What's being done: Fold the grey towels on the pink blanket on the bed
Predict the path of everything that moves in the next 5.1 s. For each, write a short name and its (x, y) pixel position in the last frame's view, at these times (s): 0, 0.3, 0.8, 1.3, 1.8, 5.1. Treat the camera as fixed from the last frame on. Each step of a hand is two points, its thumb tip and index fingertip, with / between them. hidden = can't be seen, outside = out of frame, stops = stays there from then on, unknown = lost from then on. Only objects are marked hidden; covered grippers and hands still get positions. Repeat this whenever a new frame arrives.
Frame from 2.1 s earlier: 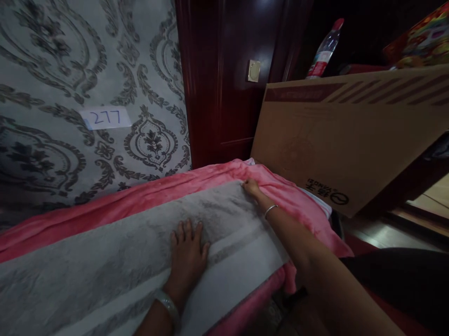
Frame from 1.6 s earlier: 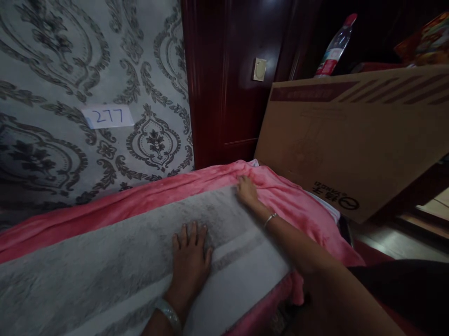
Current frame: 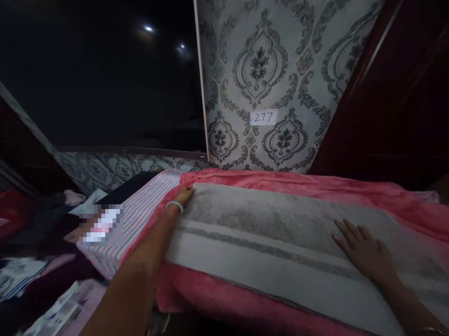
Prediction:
left hand: (194, 189)/(195, 192) (197, 184)/(198, 187) (197, 186)/(194, 183) (244, 220)/(247, 207) (205, 188)/(203, 183) unknown
right hand: (337, 236)/(334, 221) (337, 236)/(336, 221) (337, 235)/(336, 221) (336, 235)/(336, 221) (336, 235)/(335, 221) (371, 265)/(374, 248)

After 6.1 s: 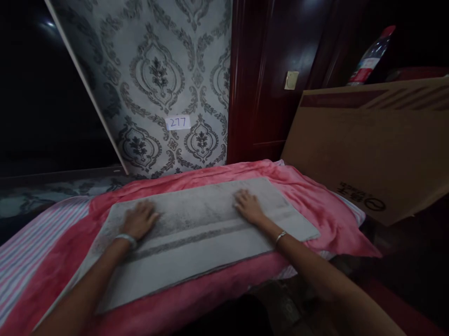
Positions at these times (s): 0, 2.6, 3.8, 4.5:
grey striped towel: (202, 227) (224, 233) (230, 223) (233, 224)
left hand: (155, 215)/(154, 206) (167, 213)/(171, 211) (167, 223)/(166, 217) (171, 229)/(171, 222)
right hand: (236, 205)/(235, 195) (238, 235)/(235, 223) (208, 206)/(205, 200) (220, 215)/(218, 208)

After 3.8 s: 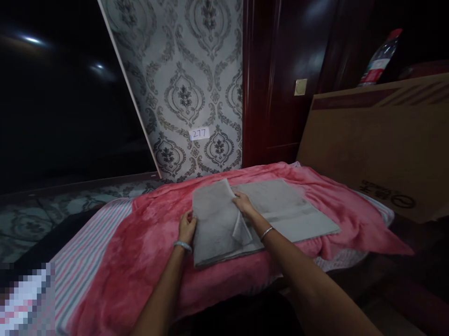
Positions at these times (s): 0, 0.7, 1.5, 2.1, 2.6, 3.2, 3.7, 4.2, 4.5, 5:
left hand: (196, 216)/(195, 211) (200, 220)/(198, 216) (206, 220)/(197, 212) (206, 221)/(201, 212) (213, 223)/(204, 208) (210, 223)/(201, 208) (207, 225)/(202, 209) unknown
right hand: (229, 202)/(226, 198) (241, 211)/(238, 205) (246, 209)/(243, 205) (248, 207)/(247, 205) unknown

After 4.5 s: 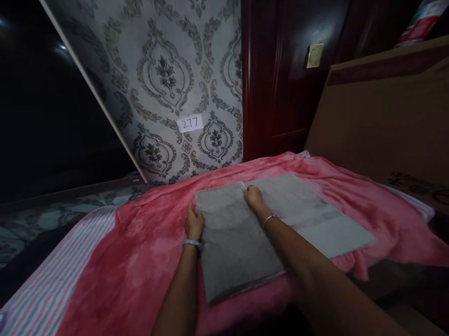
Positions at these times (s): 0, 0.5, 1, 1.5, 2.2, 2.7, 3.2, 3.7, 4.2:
grey striped towel: (265, 224) (265, 226) (267, 226) (267, 226) (267, 226) (264, 221) (269, 220) (267, 218) (231, 248)
left hand: (199, 212)/(192, 203) (202, 212)/(202, 202) (202, 211)/(201, 202) (218, 215)/(212, 204) (224, 220)/(220, 206) (202, 209)/(200, 202) (212, 242)/(213, 236) (213, 211)/(213, 206) (168, 223)/(169, 217)
right hand: (244, 190)/(245, 192) (244, 188)/(245, 187) (228, 197)/(231, 189) (228, 197)/(232, 189) (231, 199)/(232, 192) (241, 288)/(234, 253) (222, 291)/(216, 249) (244, 271)/(224, 243) (185, 299)/(168, 270)

